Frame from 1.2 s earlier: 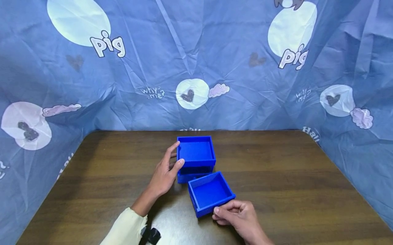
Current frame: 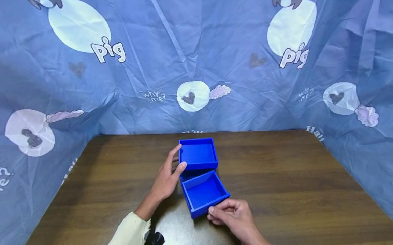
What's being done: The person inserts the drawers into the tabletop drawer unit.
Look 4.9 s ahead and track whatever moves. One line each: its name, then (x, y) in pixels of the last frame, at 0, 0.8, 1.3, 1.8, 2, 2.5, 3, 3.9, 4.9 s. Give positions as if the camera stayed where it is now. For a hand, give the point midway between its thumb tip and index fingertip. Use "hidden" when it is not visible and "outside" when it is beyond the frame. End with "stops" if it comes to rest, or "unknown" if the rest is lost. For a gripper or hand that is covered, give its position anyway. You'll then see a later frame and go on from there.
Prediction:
small blue plastic drawer: (205, 193) (201, 192) (204, 189) (203, 188) (203, 187) (202, 185) (199, 185) (201, 183) (199, 180)
right hand: (208, 206) (204, 204) (205, 201) (202, 200) (201, 200) (199, 196) (197, 195) (199, 193) (195, 187)

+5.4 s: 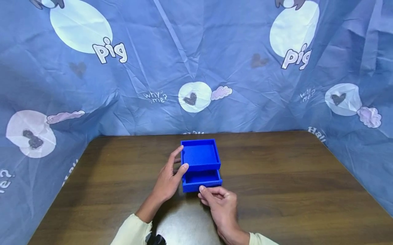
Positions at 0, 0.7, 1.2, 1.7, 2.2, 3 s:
right hand: (199, 186) (198, 180) (198, 178) (197, 173) (197, 174) (208, 172)

